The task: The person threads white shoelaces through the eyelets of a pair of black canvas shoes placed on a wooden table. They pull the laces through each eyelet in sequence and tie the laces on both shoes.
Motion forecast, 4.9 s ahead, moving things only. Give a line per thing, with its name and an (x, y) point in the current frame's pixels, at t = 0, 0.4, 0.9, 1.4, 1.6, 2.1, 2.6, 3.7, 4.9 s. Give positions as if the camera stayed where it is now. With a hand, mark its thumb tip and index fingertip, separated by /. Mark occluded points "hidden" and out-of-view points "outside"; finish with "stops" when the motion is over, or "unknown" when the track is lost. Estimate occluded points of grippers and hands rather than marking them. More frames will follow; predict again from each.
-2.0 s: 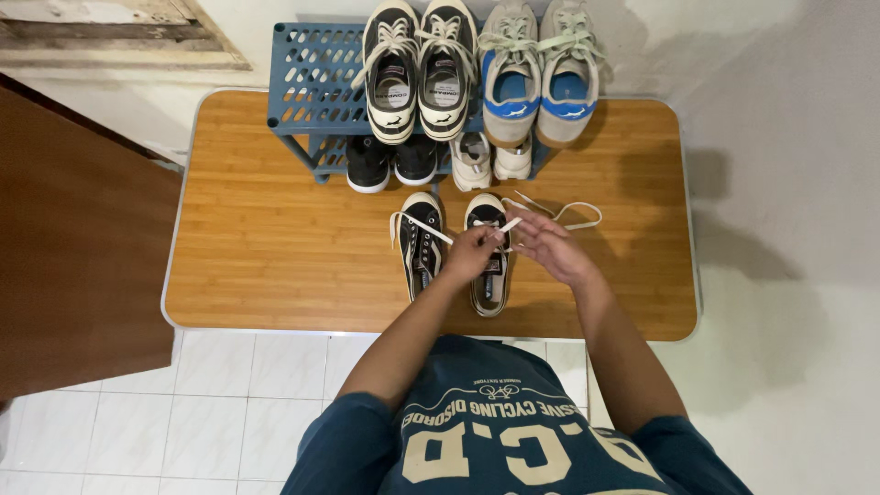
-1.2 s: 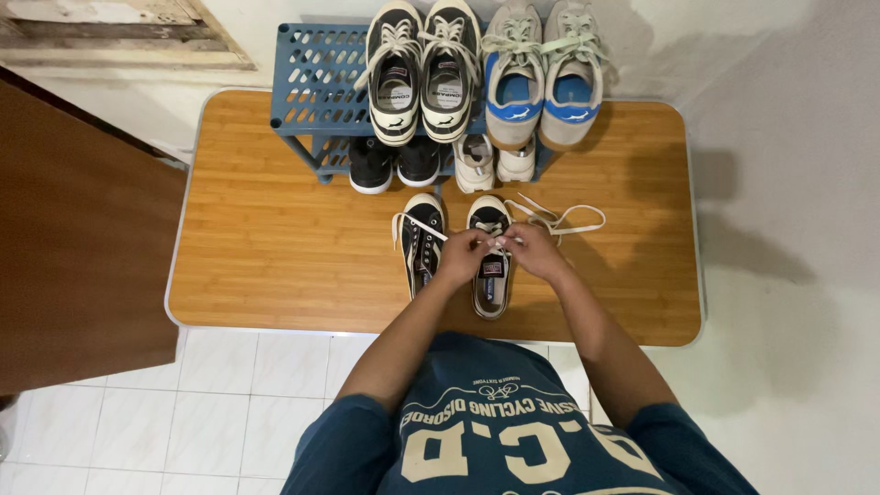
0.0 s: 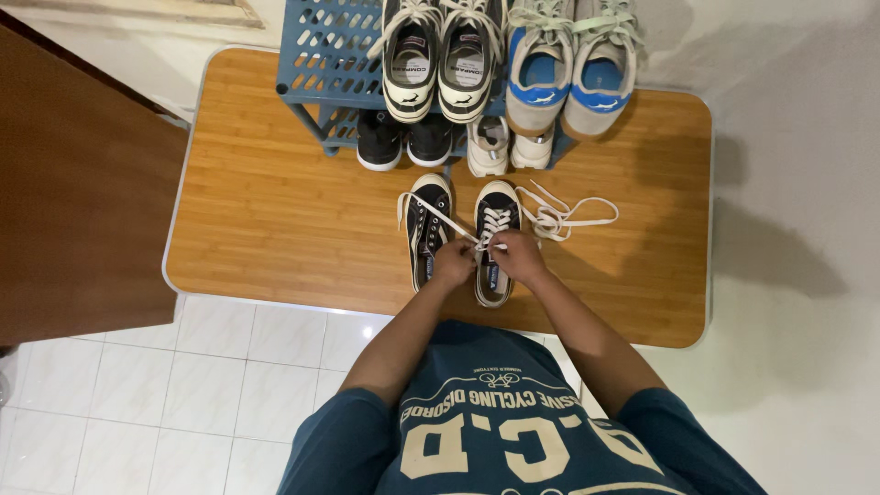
white shoelace: (485, 243) (486, 242) (480, 241) (481, 237) (491, 232) (495, 239) (498, 241) (495, 243) (479, 222)
left hand: (473, 250)/(475, 251) (476, 252)/(479, 251) (446, 236)/(445, 230) (447, 238)/(443, 217) (472, 246)/(479, 236) (470, 265)/(460, 257) (476, 260)/(475, 256) (472, 226)/(473, 226) (467, 221)/(478, 203)
right hand: (492, 249)/(492, 246) (490, 250)/(489, 246) (494, 249)/(494, 247) (493, 250)/(495, 247) (497, 248)/(498, 244) (512, 252)/(522, 236) (515, 252)/(519, 253) (518, 251)/(518, 248) (481, 211)/(481, 218)

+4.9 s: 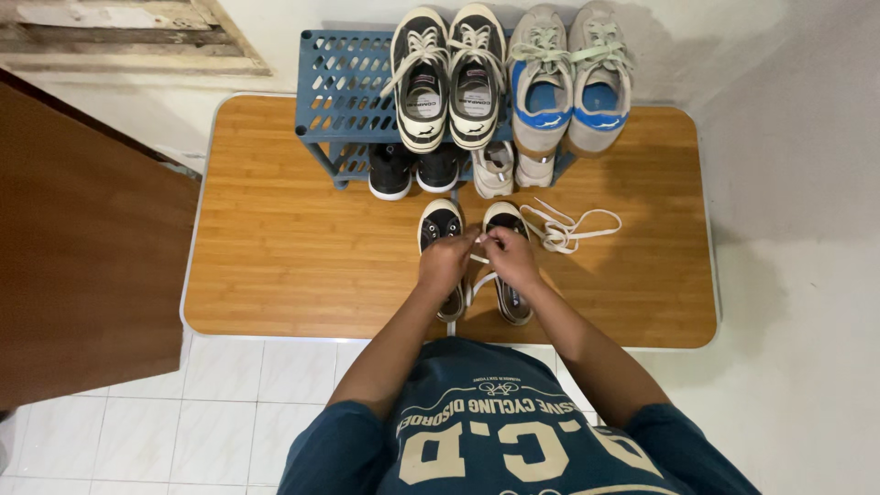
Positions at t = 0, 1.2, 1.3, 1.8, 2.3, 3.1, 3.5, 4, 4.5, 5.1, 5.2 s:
white shoelace: (481, 247) (523, 266) (525, 267) (525, 265) (526, 267) (521, 260) (516, 260) (509, 262) stops
left hand: (470, 247)/(480, 229) (519, 271)/(519, 270) (518, 269)/(517, 269) (515, 267)/(514, 268) (514, 270)/(511, 268) (510, 272)/(507, 255) (508, 272)/(495, 258) (497, 270)/(488, 266) (476, 267)/(470, 264) (473, 264)/(465, 254) (488, 272)/(484, 266)
right hand: (483, 236)/(483, 244) (535, 270)/(529, 270) (534, 270)/(529, 271) (533, 272)/(528, 271) (534, 273)/(528, 273) (574, 264)/(568, 259) (558, 252)/(555, 253) (548, 267)/(553, 267) (557, 267)/(563, 265) (559, 258)/(562, 258) (548, 264)/(546, 270)

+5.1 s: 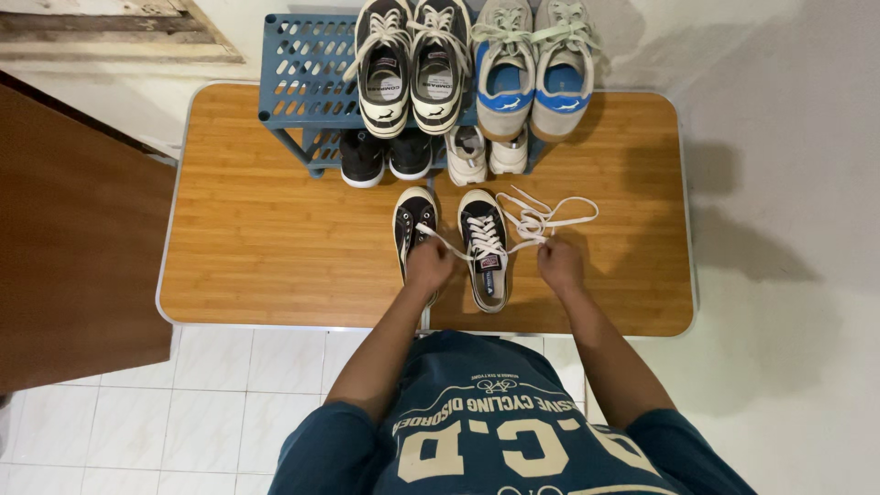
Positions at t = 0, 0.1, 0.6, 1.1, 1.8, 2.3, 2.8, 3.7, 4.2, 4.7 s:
white shoelace: (487, 249) (486, 248) (491, 231) (492, 241) (486, 241) (487, 248) stops
left hand: (451, 252)/(442, 242) (465, 259)/(463, 254) (489, 245)/(486, 234) (490, 238)/(487, 239) (488, 250)/(489, 242) (488, 254)/(486, 243) (487, 251)/(488, 246) (476, 246)/(478, 252) (451, 248)/(450, 262) (476, 256)/(468, 248)
right hand: (538, 245)/(541, 245) (528, 252)/(526, 257) (502, 221)/(496, 224) (502, 243)/(503, 246) (492, 250)/(491, 245) (492, 262)/(501, 250) (505, 252)/(506, 247) (512, 251)/(507, 257) (529, 248)/(529, 250) (499, 256)/(503, 249)

